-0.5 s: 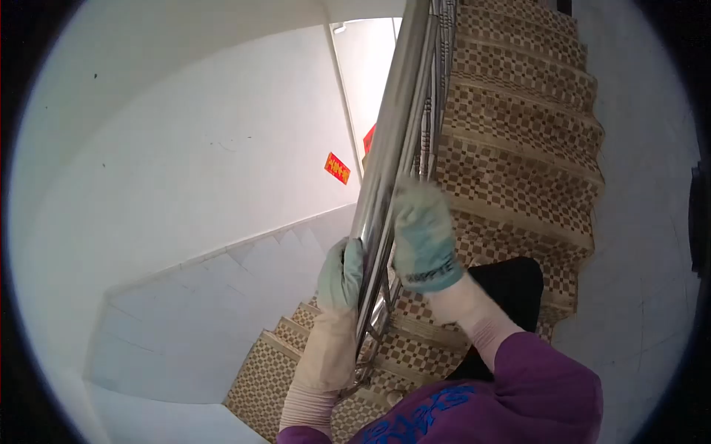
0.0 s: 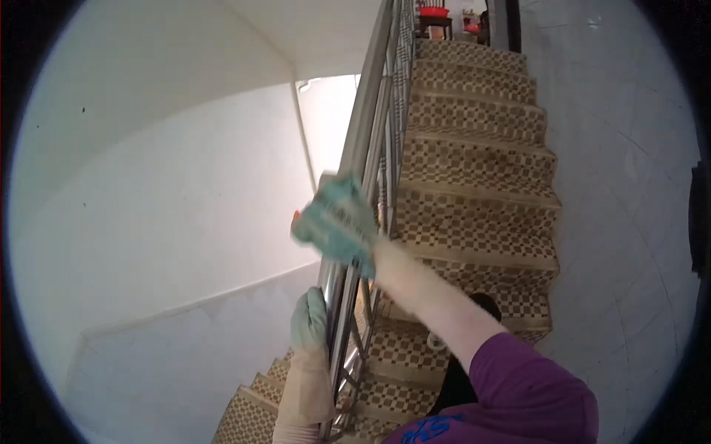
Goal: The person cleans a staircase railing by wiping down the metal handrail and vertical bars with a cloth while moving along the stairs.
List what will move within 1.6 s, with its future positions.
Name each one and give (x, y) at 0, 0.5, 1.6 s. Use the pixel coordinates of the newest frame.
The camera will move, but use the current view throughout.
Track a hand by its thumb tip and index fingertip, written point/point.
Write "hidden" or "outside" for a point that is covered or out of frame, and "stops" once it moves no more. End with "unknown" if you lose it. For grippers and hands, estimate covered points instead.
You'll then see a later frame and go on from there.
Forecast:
teal cleaning cloth with lettering: (337, 224) (342, 186) (344, 200)
right hand: (328, 198)/(329, 207) (345, 138)/(337, 148) (347, 169)/(345, 170)

